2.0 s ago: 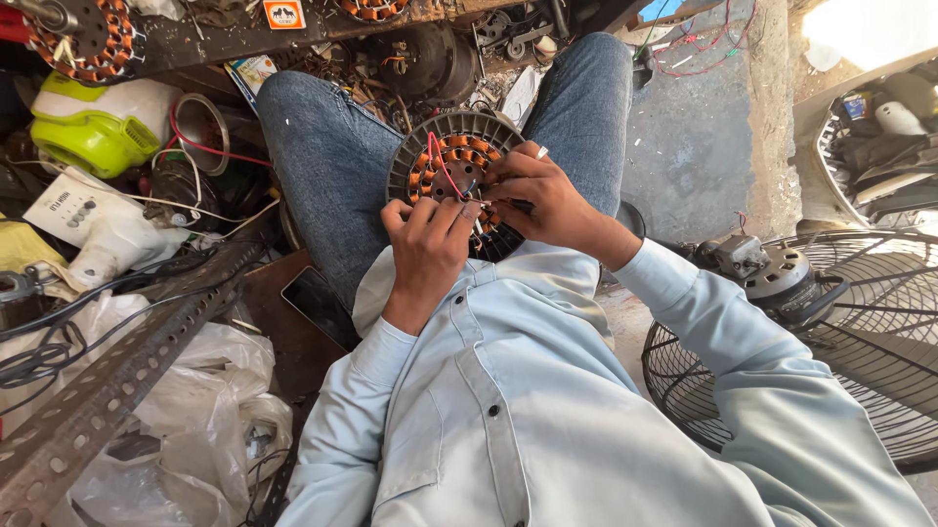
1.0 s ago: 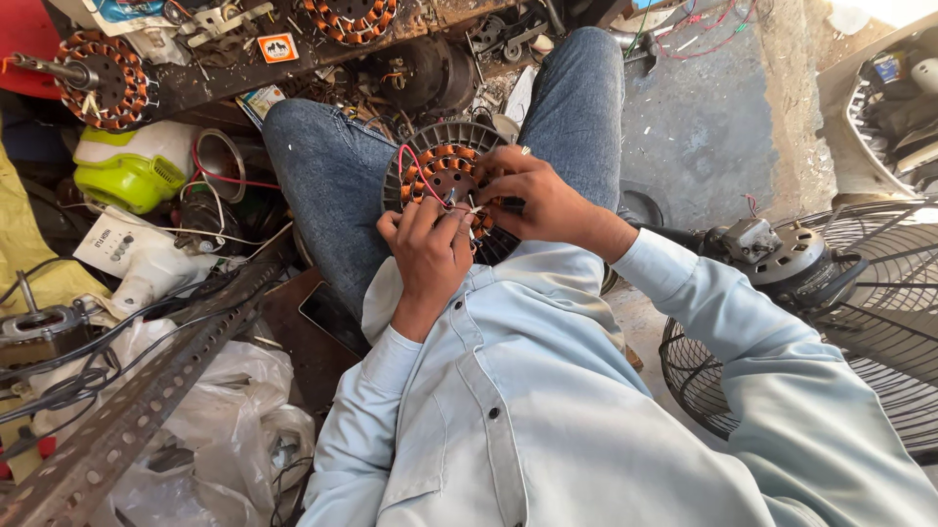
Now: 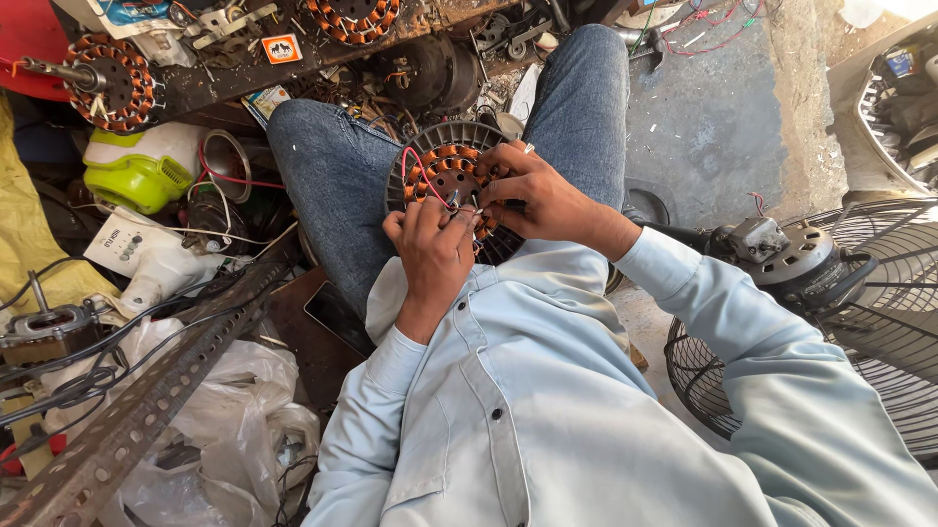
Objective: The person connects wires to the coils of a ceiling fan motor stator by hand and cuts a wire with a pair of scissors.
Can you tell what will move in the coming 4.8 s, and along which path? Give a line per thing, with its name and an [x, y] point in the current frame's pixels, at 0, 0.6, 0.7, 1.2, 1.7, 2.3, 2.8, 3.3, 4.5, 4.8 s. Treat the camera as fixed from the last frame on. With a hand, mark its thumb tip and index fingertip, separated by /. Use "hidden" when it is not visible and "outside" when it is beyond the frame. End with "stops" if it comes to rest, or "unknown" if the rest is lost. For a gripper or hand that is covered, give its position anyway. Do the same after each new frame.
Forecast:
left hand: [471, 218]/[472, 210] [475, 215]/[469, 216] [474, 215]/[470, 213] [469, 226]/[465, 218] [456, 220]/[458, 213] [467, 218]/[460, 219] [465, 219]/[462, 214] [466, 228]/[458, 214] [482, 254]/[475, 249] [487, 258]/[479, 245]
right hand: [489, 218]/[482, 206] [488, 221]/[482, 206] [488, 220]/[483, 206] [482, 230]/[479, 209] [484, 224]/[478, 208] [485, 227]/[479, 208] [481, 224]/[480, 207] [495, 227]/[491, 210] [513, 222]/[512, 206] [519, 217]/[517, 208]

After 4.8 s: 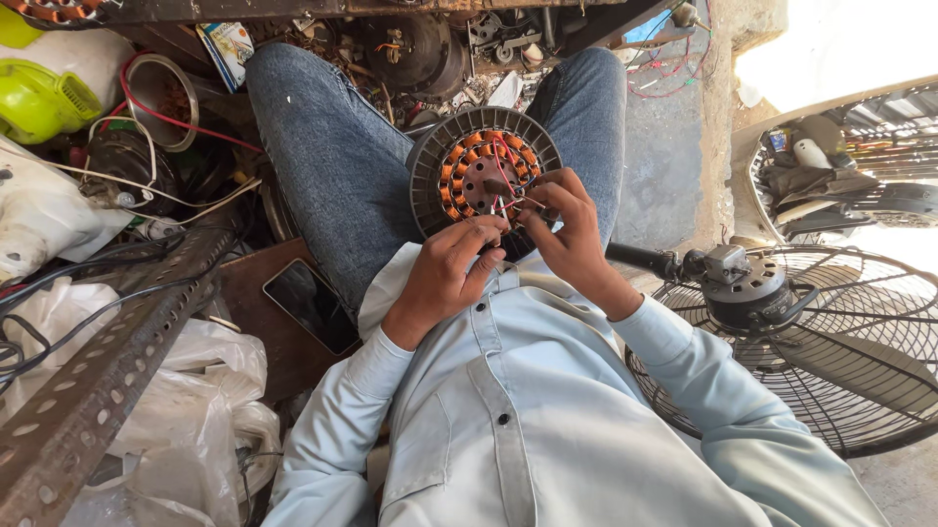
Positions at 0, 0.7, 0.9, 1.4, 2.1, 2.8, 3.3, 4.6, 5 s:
left hand: [504, 251]/[497, 236] [513, 230]/[505, 211] [514, 226]/[512, 207] [503, 213]/[510, 198] [513, 216]/[521, 196] [521, 218]/[525, 206] [523, 219]/[537, 188] [516, 215]/[530, 188] [516, 215]/[529, 192]
right hand: [527, 213]/[528, 203] [553, 227]/[561, 212] [517, 235]/[516, 216] [543, 210]/[539, 197] [536, 220]/[539, 209] [538, 215]/[533, 205] [543, 210]/[536, 203] [551, 214]/[546, 190] [537, 216]/[534, 202]

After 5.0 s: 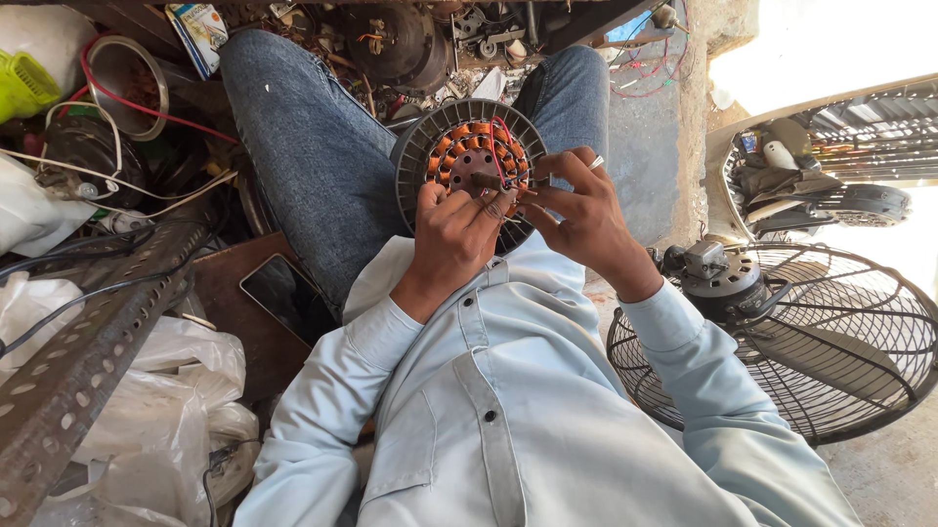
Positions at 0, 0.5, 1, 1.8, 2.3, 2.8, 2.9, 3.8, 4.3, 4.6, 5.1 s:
left hand: [502, 209]/[516, 185] [500, 209]/[511, 193] [497, 209]/[524, 180] [505, 206]/[527, 177] [506, 203]/[522, 179] [508, 203]/[522, 175] [504, 202]/[523, 174] [492, 206]/[514, 177] [490, 203]/[511, 172] [484, 202]/[506, 172] [481, 200]/[504, 174]
right hand: [524, 210]/[521, 196] [530, 211]/[532, 203] [528, 205]/[525, 193] [528, 187]/[529, 181] [526, 203]/[526, 198] [525, 193]/[524, 181] [522, 199]/[521, 189] [515, 217]/[514, 203] [520, 212]/[518, 199] [513, 209]/[516, 201] [509, 217]/[511, 215]

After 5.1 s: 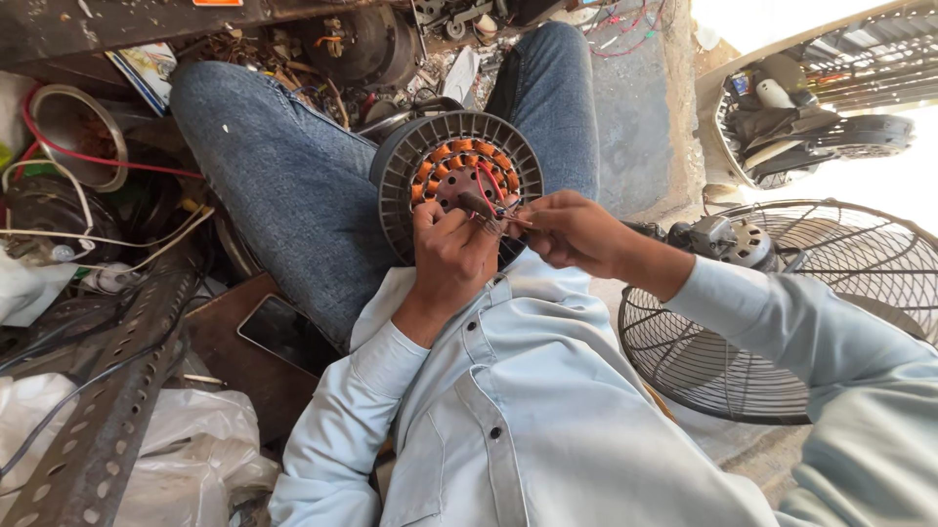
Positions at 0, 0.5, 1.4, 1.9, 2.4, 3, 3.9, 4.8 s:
ceiling fan stator with copper coils and lead wires: [465, 184] [466, 185] [471, 189] [469, 188] [469, 187] [475, 185] [483, 190] [491, 190]
left hand: [493, 222]/[516, 195] [502, 222]/[521, 203] [500, 230]/[527, 204] [505, 228]/[522, 203] [500, 229]/[518, 203] [512, 222]/[522, 201] [494, 226]/[507, 209] [488, 227]/[508, 210]
right hand: [523, 230]/[523, 227] [515, 218]/[520, 225] [527, 223]/[526, 231] [531, 244]/[530, 228] [518, 222]/[511, 217] [517, 221]/[510, 214] [525, 216]/[530, 211] [496, 237]/[505, 219]

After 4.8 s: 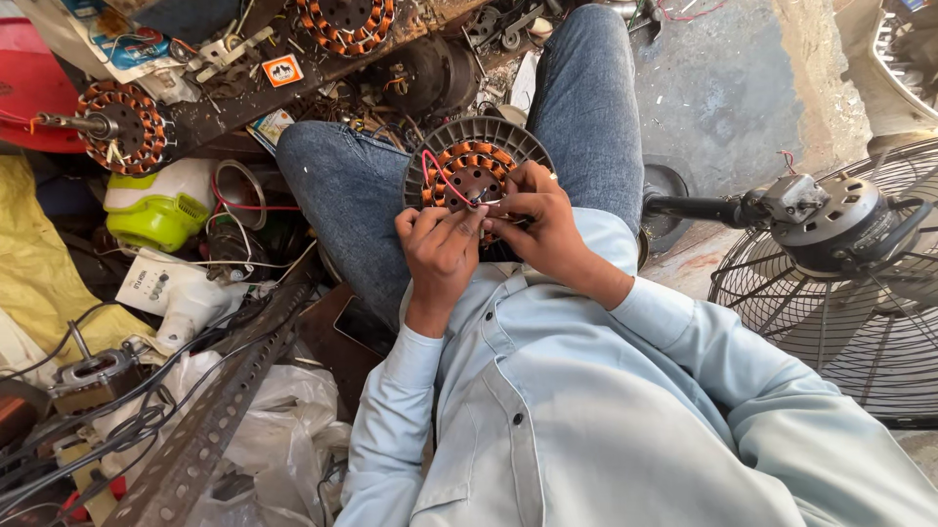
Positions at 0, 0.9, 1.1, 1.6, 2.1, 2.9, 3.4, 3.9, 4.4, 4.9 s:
ceiling fan stator with copper coils and lead wires: [472, 184] [470, 183] [471, 184] [469, 188] [459, 182] [448, 187] stops
left hand: [476, 219]/[484, 201] [460, 214]/[459, 205] [463, 213]/[462, 207] [459, 230]/[456, 228] [484, 238]/[481, 229] [489, 231]/[477, 216] [482, 232]/[480, 221] [475, 227]/[485, 212] [478, 229]/[489, 214] [485, 229]/[487, 217]
right hand: [485, 227]/[490, 210] [478, 225]/[480, 210] [480, 224]/[483, 208] [503, 225]/[499, 204] [502, 231]/[504, 220] [497, 230]/[480, 213] [496, 227]/[487, 218] [511, 233]/[505, 220] [503, 225]/[492, 221] [502, 216]/[492, 206]

